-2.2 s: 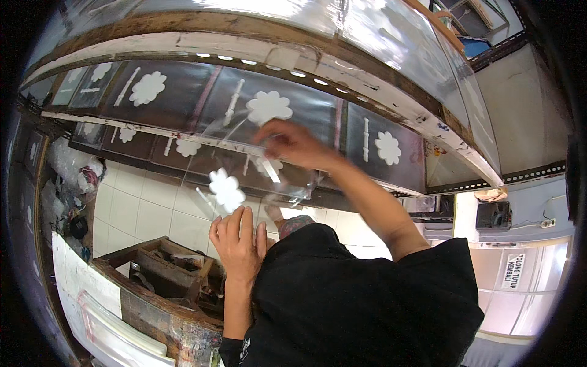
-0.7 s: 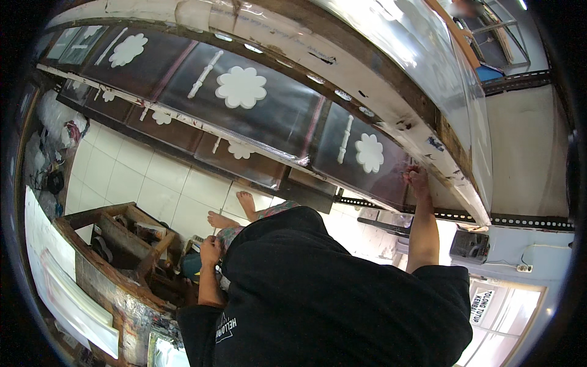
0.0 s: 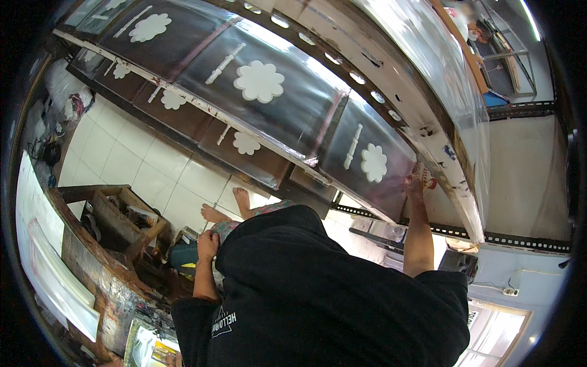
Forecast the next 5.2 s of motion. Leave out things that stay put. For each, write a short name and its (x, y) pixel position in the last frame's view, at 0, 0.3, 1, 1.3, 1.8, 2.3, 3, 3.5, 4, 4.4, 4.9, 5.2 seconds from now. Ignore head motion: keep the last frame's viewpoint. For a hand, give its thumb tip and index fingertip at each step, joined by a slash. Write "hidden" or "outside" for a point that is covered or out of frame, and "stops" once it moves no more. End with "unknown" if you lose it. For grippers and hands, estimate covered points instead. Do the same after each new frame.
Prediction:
clear plastic bag with white flower print: (374, 163) (375, 164) (357, 157) stops
clear plastic bag with white flower print: hidden hidden hidden hidden (90, 337) (73, 298) (84, 253) (85, 174) (242, 29) (303, 38) stops
left hand: (215, 234)/(213, 234) (216, 235)/(214, 234) (217, 243)/(216, 243) (215, 240)/(214, 240) (121, 233)/(109, 237) (68, 256)/(58, 257) (115, 201)/(98, 188) (170, 187)/(151, 167) (171, 212)/(166, 204) (194, 240)/(193, 239) (197, 231)/(195, 231) (197, 234)/(196, 235)
right hand: (408, 181)/(409, 176) (409, 169)/(410, 165) (317, 69)/(316, 61) (274, 63)/(268, 54) (169, 96)/(164, 93) (140, 158)/(135, 155) (80, 162)/(82, 168) (144, 87)/(136, 86) (334, 42)/(332, 31) (368, 75)/(368, 65) stops

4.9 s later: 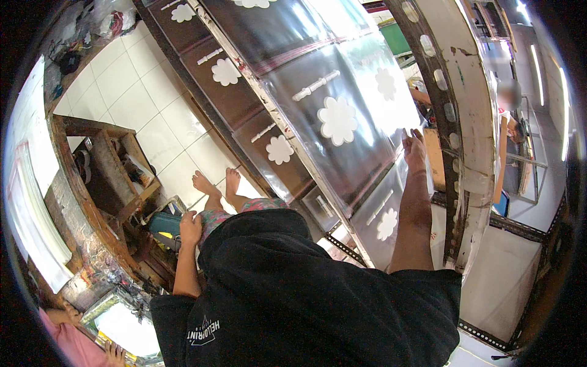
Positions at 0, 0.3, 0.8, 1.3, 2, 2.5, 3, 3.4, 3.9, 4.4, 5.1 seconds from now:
clear plastic bag with white flower print: hidden hidden hidden hidden hidden (56, 295) (44, 247) (51, 213) (121, 158) (327, 93) (339, 121)
left hand: (197, 216)/(194, 214) (196, 219)/(194, 217) (198, 217)/(196, 215) (197, 218)/(194, 217) (195, 219)/(192, 217) (130, 220)/(113, 215) (46, 202)/(34, 196) (73, 183)/(61, 164) (185, 193)/(166, 166) (178, 177)/(168, 153) (181, 193)/(176, 178)
right hand: (410, 137)/(415, 129) (411, 139)/(415, 132) (405, 142)/(405, 135) (397, 142)/(398, 138) (410, 134)/(409, 129) (390, 62)/(389, 55) (283, 83)/(272, 76) (141, 132)/(133, 119) (179, 94)/(164, 89) (375, 154)/(380, 140) (372, 177)/(376, 167)

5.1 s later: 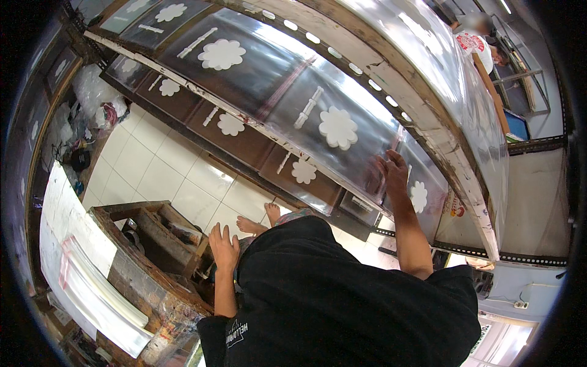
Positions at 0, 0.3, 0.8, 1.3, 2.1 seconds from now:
left hand: (234, 237)/(225, 226) (232, 245)/(223, 236) (233, 245)/(225, 237) (232, 246)/(225, 239) (272, 274)/(267, 272)
right hand: (387, 162)/(388, 151) (389, 163)/(389, 153) (385, 167)/(385, 160) (389, 162)/(389, 159) (380, 54)/(379, 61)

